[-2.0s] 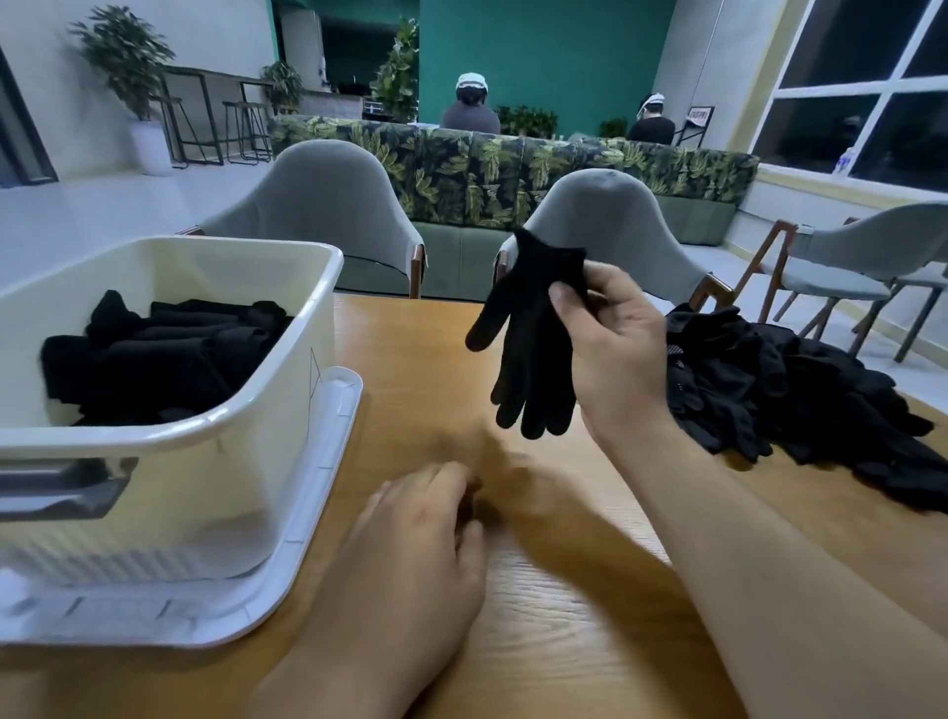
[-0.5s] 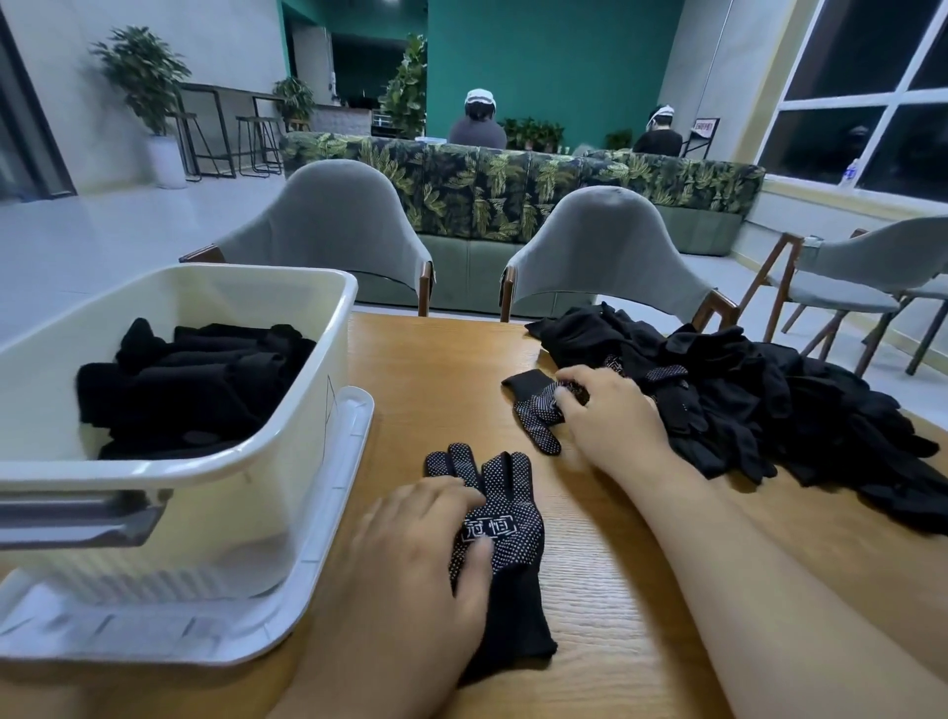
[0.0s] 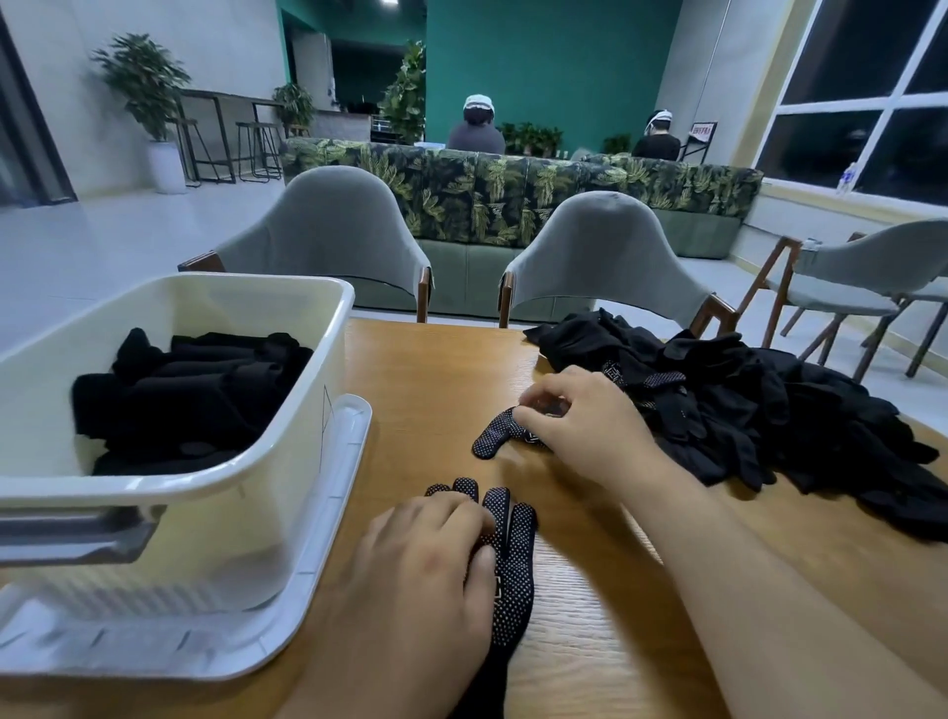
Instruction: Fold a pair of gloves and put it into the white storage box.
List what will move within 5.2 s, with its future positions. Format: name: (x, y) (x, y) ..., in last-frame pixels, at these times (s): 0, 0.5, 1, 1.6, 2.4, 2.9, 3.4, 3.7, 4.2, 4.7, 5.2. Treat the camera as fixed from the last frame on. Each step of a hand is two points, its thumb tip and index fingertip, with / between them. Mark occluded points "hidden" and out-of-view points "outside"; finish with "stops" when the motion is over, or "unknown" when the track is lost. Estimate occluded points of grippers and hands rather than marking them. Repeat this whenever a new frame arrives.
black glove with grip dots: (536, 426) (542, 436) (512, 382) (497, 419) (489, 563) (491, 576) (503, 576) (502, 579) (501, 578) (507, 581) (510, 579)
left hand: (490, 553)/(502, 538) (526, 562)/(514, 541) (542, 564)/(516, 478) (522, 661)/(518, 600) (485, 632)/(463, 537) (491, 641)/(461, 512) (435, 639)/(472, 586) (468, 606)/(458, 558) (469, 611)/(436, 504) (468, 615)/(477, 586) (519, 645)/(514, 645)
right hand: (518, 405)/(522, 404) (540, 416)/(534, 377) (545, 334)/(535, 323) (524, 377)/(511, 363) (514, 629)/(469, 585) (522, 632)/(479, 592) (507, 670)/(466, 613) (493, 600)/(471, 584) (508, 549)/(508, 474) (570, 594)/(541, 584) (566, 611)/(536, 577)

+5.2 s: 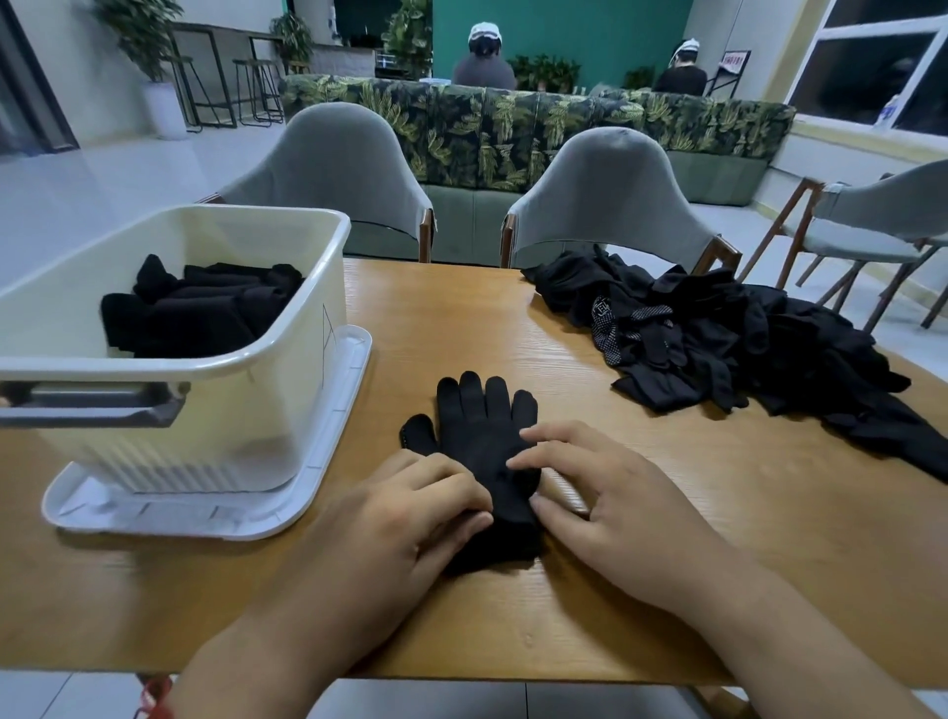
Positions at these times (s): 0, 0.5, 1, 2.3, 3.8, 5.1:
black glove with grip dots: (483, 474) (483, 474) (483, 474) (494, 482) (495, 486) (534, 497)
black glove with grip dots: (486, 468) (488, 473) (485, 473) (497, 477) (497, 480) (538, 488)
left hand: (487, 511)/(486, 516) (448, 481)/(470, 469) (415, 489)/(443, 468) (447, 502)/(482, 487) (441, 479)/(477, 443) (500, 420)/(507, 430)
right hand: (536, 498)/(511, 470) (542, 500)/(518, 484) (519, 509)/(516, 509) (508, 551)/(507, 494) (536, 469)/(507, 451) (547, 464)/(523, 454)

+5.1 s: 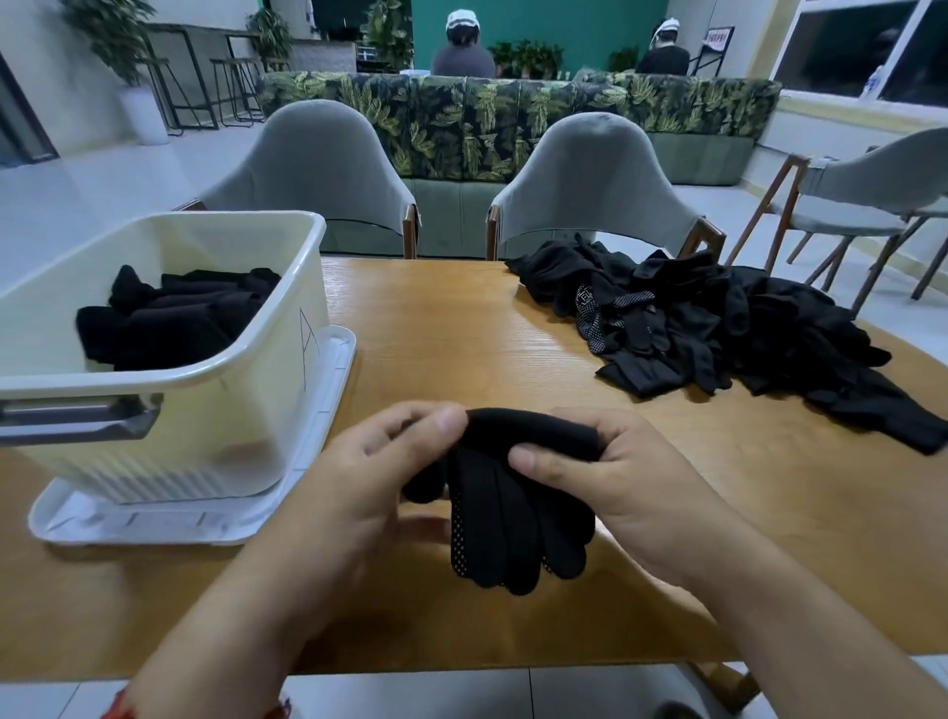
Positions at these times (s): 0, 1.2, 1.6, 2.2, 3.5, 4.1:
black glove with grip dots: (512, 489) (493, 476) (478, 455) (322, 371) (55, 336) outside
black glove with grip dots: (515, 480) (496, 469) (481, 449) (322, 361) (49, 328) outside
left hand: (472, 416)/(484, 425) (410, 491)/(471, 475) (401, 416)/(425, 408) (260, 337)/(236, 320) outside (483, 445)/(455, 397)
right hand: (524, 456)/(501, 447) (553, 446)/(536, 438) (506, 450)/(508, 412) (334, 368)/(315, 312) (136, 264)/(161, 282) (595, 427)/(606, 386)

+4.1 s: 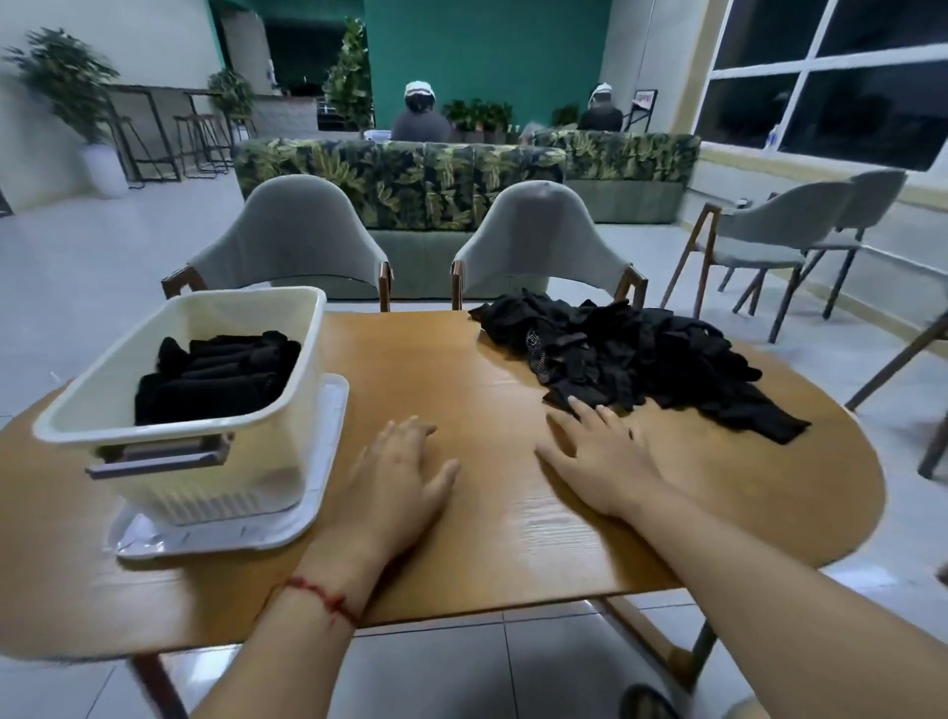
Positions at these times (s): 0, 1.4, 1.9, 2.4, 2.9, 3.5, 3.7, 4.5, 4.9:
black knit glove: (578, 388) (578, 388) (578, 388) (596, 653) (631, 703) (648, 714) outside stops
black glove with grip dots: (758, 415) (758, 415) (758, 415) (758, 415) (758, 415) (758, 415) (758, 415) (810, 496) (847, 553)
pile of black gloves: (630, 353) (630, 353) (630, 353) (630, 353) (630, 353) (630, 353) (630, 353) (687, 479) (592, 503)
left hand: (456, 458)/(433, 424) (490, 651)/(434, 559) outside/(447, 683) outside/(461, 702) outside outside/(562, 667) outside/(589, 695) (681, 441)/(624, 411) (565, 467)/(521, 460)
right hand: (540, 440)/(549, 408) (612, 593)/(611, 530) outside/(671, 647) outside outside outside/(675, 709) (794, 543)/(779, 498) (733, 444)/(750, 427) (606, 467)/(616, 431)

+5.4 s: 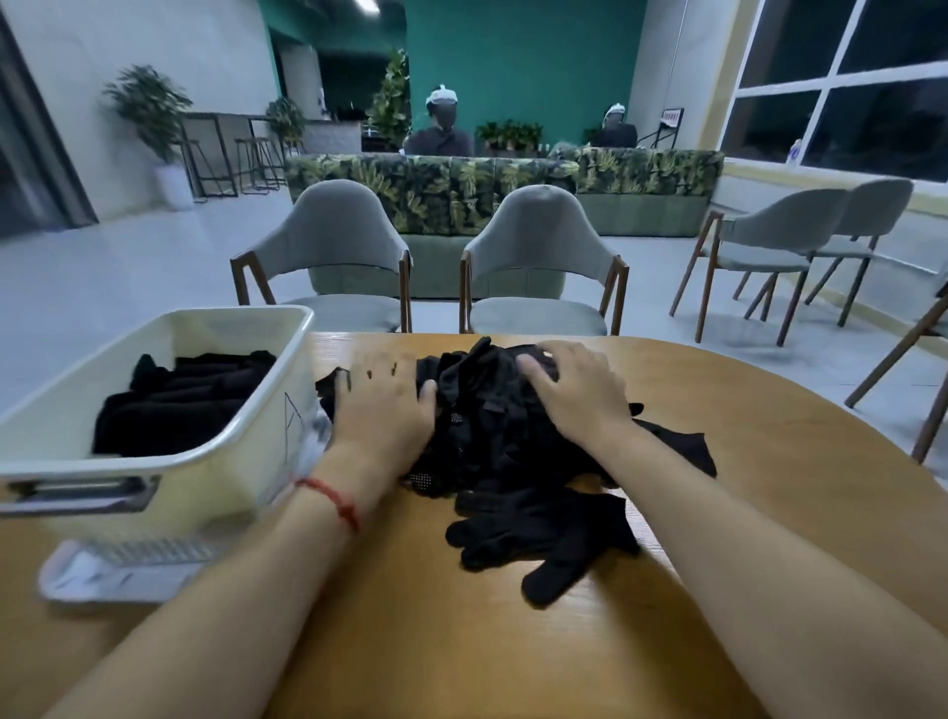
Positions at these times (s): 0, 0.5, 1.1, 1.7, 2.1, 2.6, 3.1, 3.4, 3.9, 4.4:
black knit glove: (545, 534) (541, 555) (521, 581) (501, 576) (507, 578) (503, 584) (499, 599) stops
black glove with grip dots: (670, 448) (653, 454) (666, 484) (744, 531) stops
black knit glove: hidden hidden hidden hidden (573, 435) (568, 427) (495, 465) (498, 450) (503, 450) (507, 443)
pile of black gloves: (486, 418) (480, 443) stops
left hand: (429, 382)/(409, 356) (523, 550)/(529, 549) (476, 573)/(505, 566) (455, 529)/(474, 516) (459, 525)/(476, 508) (464, 524)/(478, 514) (466, 463)/(468, 451) (476, 399)/(464, 404) (521, 411)/(502, 404) (526, 431)/(515, 406)
right hand: (522, 357)/(533, 355) (681, 484)/(659, 452) (695, 462)/(682, 466) (610, 486)/(595, 471) (485, 418)/(499, 412) (587, 395)/(587, 380) (505, 457)/(498, 424) (505, 441)/(491, 438) (518, 424)/(492, 420) (508, 439)/(504, 429)

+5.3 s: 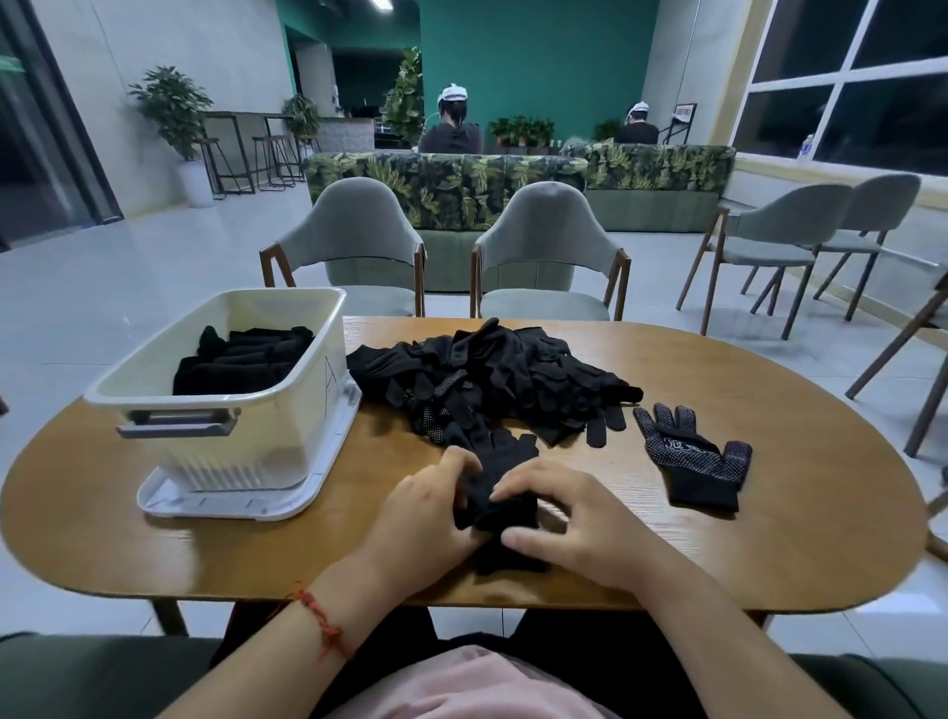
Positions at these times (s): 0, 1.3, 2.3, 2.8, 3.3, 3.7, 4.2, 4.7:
black knit glove: (507, 519) (507, 519) (507, 519) (496, 513) (496, 497) (492, 490) stops
left hand: (499, 524)/(478, 475) (523, 488)/(542, 468) (438, 495)/(445, 486) (450, 525)/(475, 519) (486, 532)/(486, 514) (477, 482)/(471, 475) (485, 468)/(468, 464) (461, 479)/(482, 467)
right hand: (510, 529)/(499, 503) (503, 546)/(511, 541) (516, 491)/(517, 462) (513, 575)/(512, 555) (517, 529)/(510, 521) (509, 490)/(496, 480) (512, 460)/(522, 447) (520, 471)/(494, 469)

